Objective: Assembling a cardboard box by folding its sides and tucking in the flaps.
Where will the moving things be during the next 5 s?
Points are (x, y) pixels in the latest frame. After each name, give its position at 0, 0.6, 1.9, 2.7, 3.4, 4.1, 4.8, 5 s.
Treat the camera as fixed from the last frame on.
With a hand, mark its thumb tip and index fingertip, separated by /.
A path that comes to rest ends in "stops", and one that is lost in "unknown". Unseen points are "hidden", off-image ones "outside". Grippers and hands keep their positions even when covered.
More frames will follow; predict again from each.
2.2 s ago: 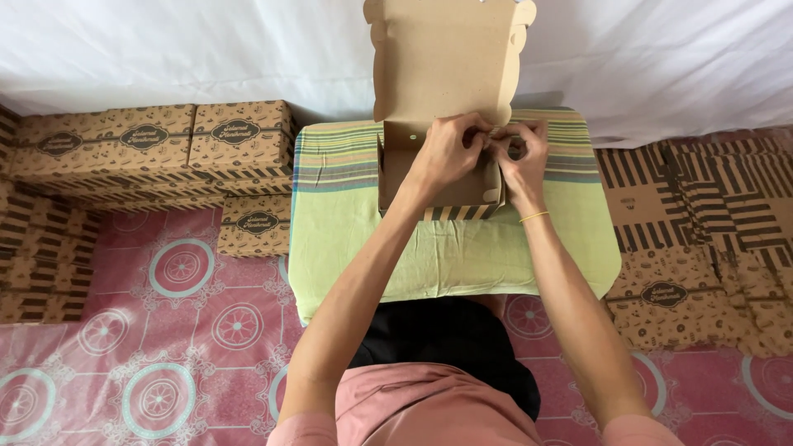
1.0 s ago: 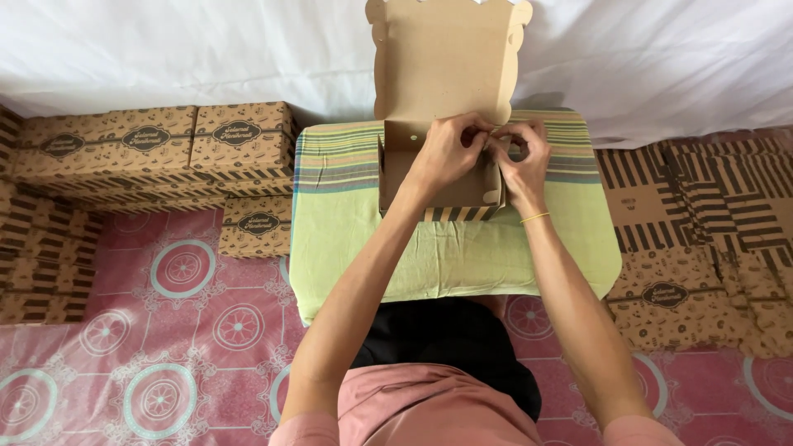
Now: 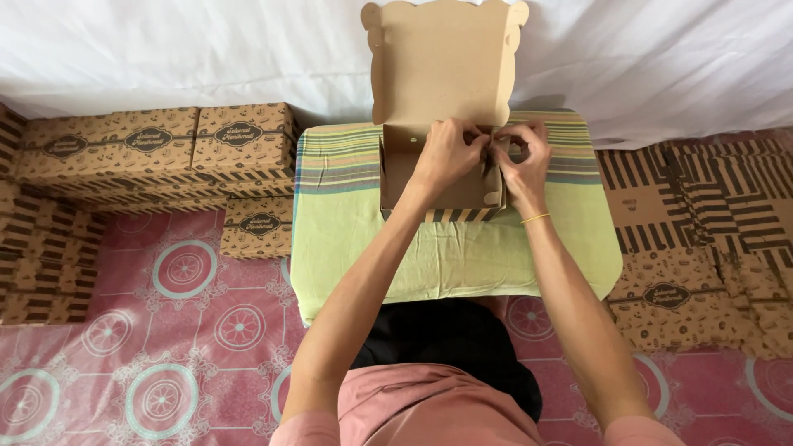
left hand: (484, 138)/(484, 140) (484, 140)/(485, 146) (468, 153)/(466, 159) (375, 142)/(377, 135) (384, 154)/(378, 135) stops
right hand: (491, 143)/(497, 135) (502, 138)/(508, 129) (491, 145)/(487, 152) (480, 149)/(483, 136) (398, 144)/(392, 141) (389, 145)/(387, 137) (391, 143)/(384, 141) (395, 140)/(385, 138)

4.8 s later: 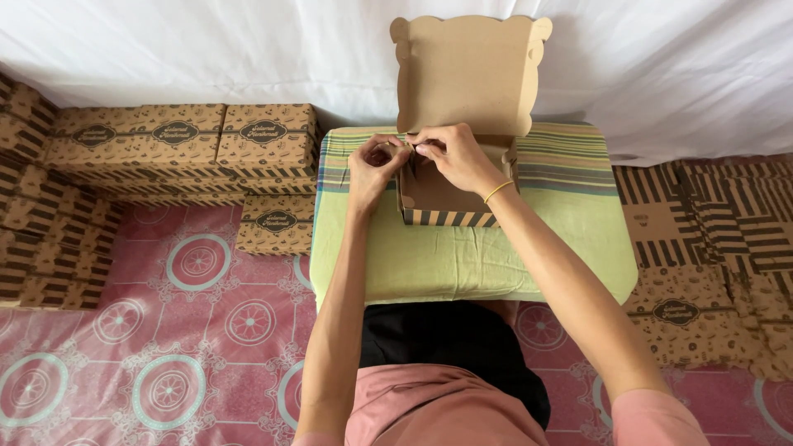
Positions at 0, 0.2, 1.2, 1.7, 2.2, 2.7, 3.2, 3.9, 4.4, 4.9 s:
striped brown cardboard box with scalloped lid: (463, 134) (463, 134) (461, 134) (460, 134) (459, 137) (459, 135) (460, 136) (435, 130) (445, 156) (456, 154)
left hand: (409, 153)/(402, 145) (410, 153)/(402, 144) (412, 152)/(402, 136) (412, 155)/(406, 138) (420, 167)/(407, 143) (406, 163)/(403, 143) (396, 141)/(404, 140) (383, 148)/(397, 149) (382, 131)/(398, 130) (405, 145)/(398, 138)
right hand: (415, 147)/(408, 146) (419, 146)/(409, 143) (420, 154)/(404, 145) (416, 144)/(409, 145) (417, 146)/(405, 143) (421, 148)/(407, 144) (416, 157)/(413, 152) (434, 207)/(429, 205) (504, 156)/(500, 152) (514, 146)/(494, 137)

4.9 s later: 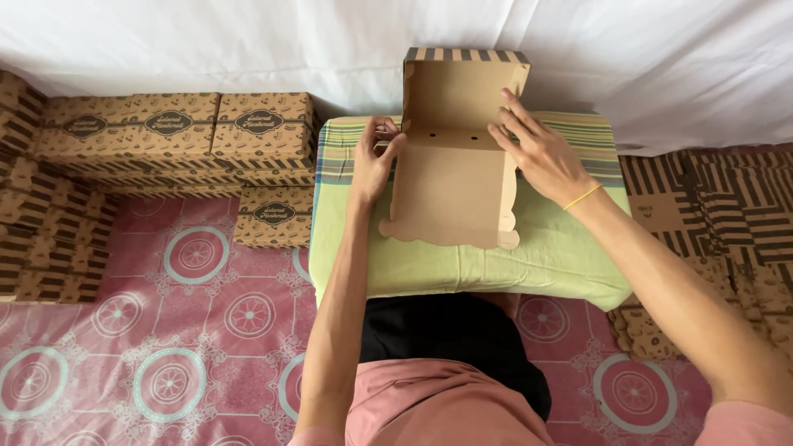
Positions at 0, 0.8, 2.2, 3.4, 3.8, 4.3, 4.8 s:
left hand: (404, 136)/(397, 129) (412, 143)/(407, 132) (421, 149)/(406, 132) (465, 215)/(458, 178) (456, 215)/(454, 179) (414, 247)/(426, 213) (417, 242)/(413, 221)
right hand: (518, 137)/(496, 128) (511, 144)/(522, 116) (505, 151)/(513, 136) (463, 234)/(465, 190) (475, 244)/(474, 188) (504, 254)/(500, 202) (507, 243)/(506, 214)

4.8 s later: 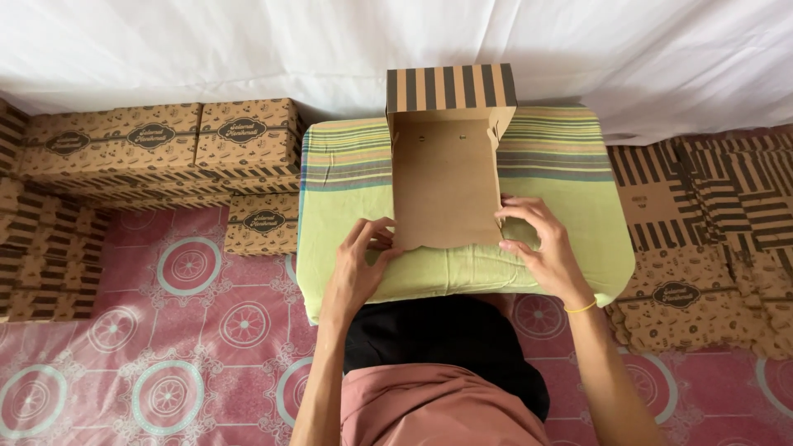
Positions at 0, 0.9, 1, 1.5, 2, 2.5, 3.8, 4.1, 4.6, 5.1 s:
left hand: (403, 247)/(399, 225) (403, 220)/(400, 207) (403, 219)/(399, 206) (403, 220)/(397, 204) (393, 218)/(389, 195) (387, 211)/(382, 182) (392, 211)/(376, 176) stops
right hand: (496, 243)/(494, 213) (502, 207)/(494, 194) (502, 204)/(495, 192) (418, 226)/(393, 212) (415, 223)/(390, 210) stops

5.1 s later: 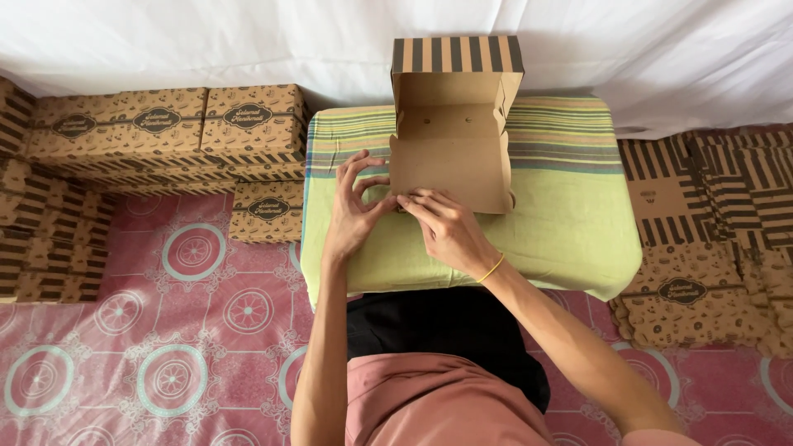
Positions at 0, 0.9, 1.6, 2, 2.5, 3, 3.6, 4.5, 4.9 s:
left hand: (398, 198)/(381, 161) (400, 198)/(384, 163) (399, 193)/(386, 164) (401, 194)/(393, 172) (402, 197)/(401, 190) (399, 196)/(404, 189) (397, 194)/(405, 192) stops
right hand: (420, 210)/(398, 202) (423, 207)/(400, 198) (430, 207)/(401, 184) (426, 206)/(402, 187) (410, 195)/(406, 196) (406, 195)/(406, 198) (412, 196)/(409, 200) (410, 193)/(403, 193) (510, 182)/(516, 166)

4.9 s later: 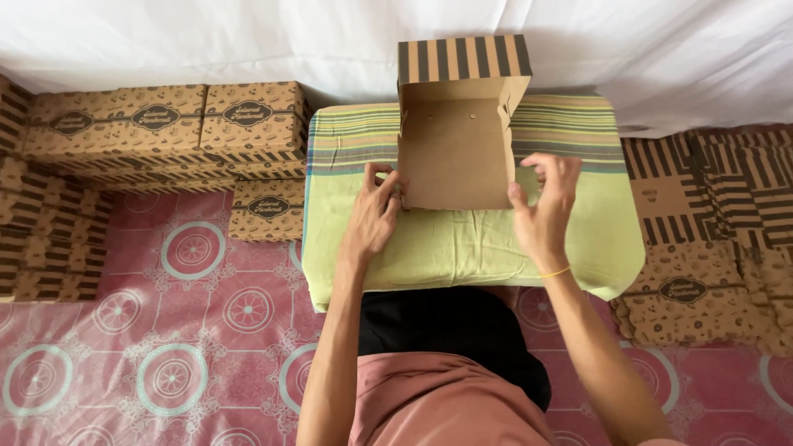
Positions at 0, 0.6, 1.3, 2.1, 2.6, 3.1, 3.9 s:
left hand: (395, 199)/(403, 196) (494, 215)/(495, 195) (511, 208)/(508, 193) (510, 206)/(508, 198) (510, 202)/(505, 193) (501, 192)/(499, 183) (491, 194)/(496, 170)
right hand: (513, 182)/(519, 166) (517, 191)/(515, 172) (523, 190)/(517, 184) (522, 187)/(511, 190) (513, 199)/(506, 188) (506, 198)/(504, 184) (511, 193)/(501, 190)

